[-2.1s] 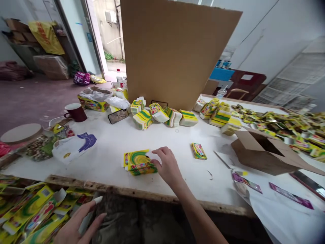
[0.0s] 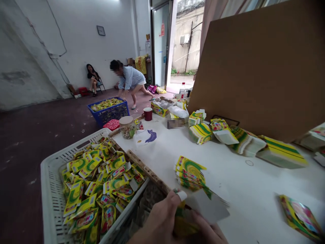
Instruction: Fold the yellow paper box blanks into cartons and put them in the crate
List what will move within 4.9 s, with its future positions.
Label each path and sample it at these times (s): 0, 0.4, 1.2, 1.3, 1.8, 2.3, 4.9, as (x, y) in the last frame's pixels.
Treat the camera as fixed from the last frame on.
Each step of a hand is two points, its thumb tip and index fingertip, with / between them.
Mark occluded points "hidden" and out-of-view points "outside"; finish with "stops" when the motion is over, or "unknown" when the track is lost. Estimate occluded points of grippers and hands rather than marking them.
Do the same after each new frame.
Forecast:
yellow paper carton: (196, 213) (181, 209) (177, 220) (171, 221) (143, 197) (104, 200) (104, 200)
yellow paper carton: (191, 169) (191, 169) (191, 169) (191, 169) (191, 169) (191, 174) (157, 221)
left hand: (190, 239)/(186, 195) (184, 234)/(184, 195) (174, 243)/(175, 205) (168, 242)/(170, 204) (145, 215)/(145, 192) (116, 212)/(111, 190) outside/(163, 209)

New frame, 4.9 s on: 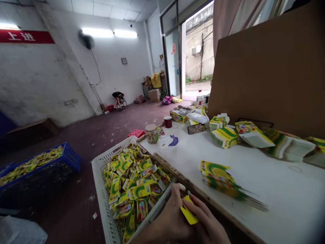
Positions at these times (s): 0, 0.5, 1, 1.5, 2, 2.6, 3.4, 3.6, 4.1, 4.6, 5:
yellow paper carton: (188, 209) (192, 211) (183, 209) (143, 189) stops
yellow paper carton: (216, 171) (216, 171) (216, 171) (217, 171) (222, 171) (199, 192) (207, 208) (206, 210) (198, 202) (163, 166) hidden
left hand: (202, 235)/(194, 198) (197, 232)/(191, 199) (182, 216)/(183, 192) (193, 213)/(191, 196) (223, 213)/(210, 185) (206, 191)/(198, 185) (211, 228)/(203, 196) (207, 229)/(200, 194) (198, 214)/(191, 187) (171, 177)/(160, 170) (178, 183)/(168, 175)
right hand: (192, 219)/(182, 202) (194, 218)/(186, 209) (192, 215)/(189, 192) (226, 178)/(227, 171) (222, 183)/(230, 183) (209, 202)/(208, 199) (211, 204)/(204, 189) (205, 205)/(200, 185) (208, 211)/(198, 196) (222, 186)/(224, 173) (233, 181)/(235, 178)

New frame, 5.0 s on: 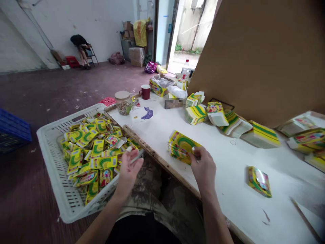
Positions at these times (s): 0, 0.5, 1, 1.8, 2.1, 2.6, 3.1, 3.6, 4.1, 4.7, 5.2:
yellow paper carton: (185, 144) (145, 164) (166, 168) (165, 183) (162, 177) (162, 172) (163, 173) (104, 137) stops
yellow paper carton: hidden (182, 144) (182, 144) (182, 144) (182, 144) (182, 144) (182, 144) (184, 142) (144, 166) (157, 164) (161, 165)
left hand: (142, 157)/(134, 149) (145, 161)/(153, 162) (155, 171)/(147, 143) (164, 196)/(167, 172) (161, 186)/(162, 163) (160, 182)/(162, 163) (160, 180)/(157, 158) (143, 156)/(139, 152) (142, 160)/(154, 163) (150, 157)/(150, 154) (164, 182)/(159, 158)
right hand: (192, 153)/(194, 151) (151, 184)/(158, 174) (179, 174)/(173, 172) (169, 190)/(171, 161) (165, 181)/(163, 162) (168, 181)/(163, 165) (167, 179)/(171, 158) (190, 151)/(193, 142) (153, 186)/(160, 177) (166, 172)/(164, 173) (174, 176)/(184, 158)

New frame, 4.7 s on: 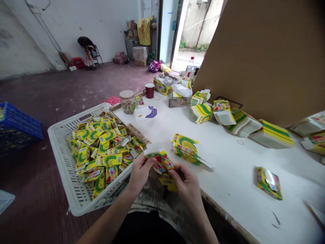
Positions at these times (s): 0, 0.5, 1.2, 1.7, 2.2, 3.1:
yellow paper carton: (160, 163) (165, 164) (165, 171) (164, 172) (165, 170) (111, 138)
left hand: (153, 155)/(154, 153) (167, 180)/(162, 156) (165, 179)/(164, 154) (162, 182)/(164, 167) (161, 179)/(163, 162) (151, 164)/(150, 155)
right hand: (169, 170)/(168, 171) (177, 174)/(188, 157) (169, 177)/(166, 161) (167, 181)/(162, 172) (168, 176)/(170, 159) (193, 150)/(196, 150)

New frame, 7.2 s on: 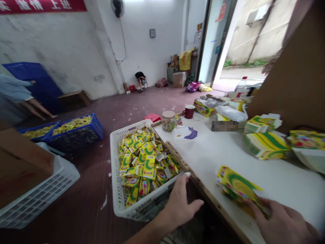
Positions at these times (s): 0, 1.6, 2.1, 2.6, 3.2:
yellow paper carton: hidden (225, 209) (220, 217) (214, 223) hidden
left hand: (203, 205)/(191, 176) outside/(217, 195) outside/(223, 204) (216, 241)/(214, 198) (187, 179)/(172, 158)

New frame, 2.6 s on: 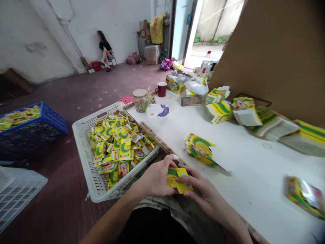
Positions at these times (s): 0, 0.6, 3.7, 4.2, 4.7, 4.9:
yellow paper carton: (200, 144) (203, 145) hidden (180, 179) hidden hidden
left hand: (179, 191)/(179, 161) (157, 152)/(142, 136) unknown
right hand: (183, 190)/(176, 181) (209, 151)/(210, 150) unknown

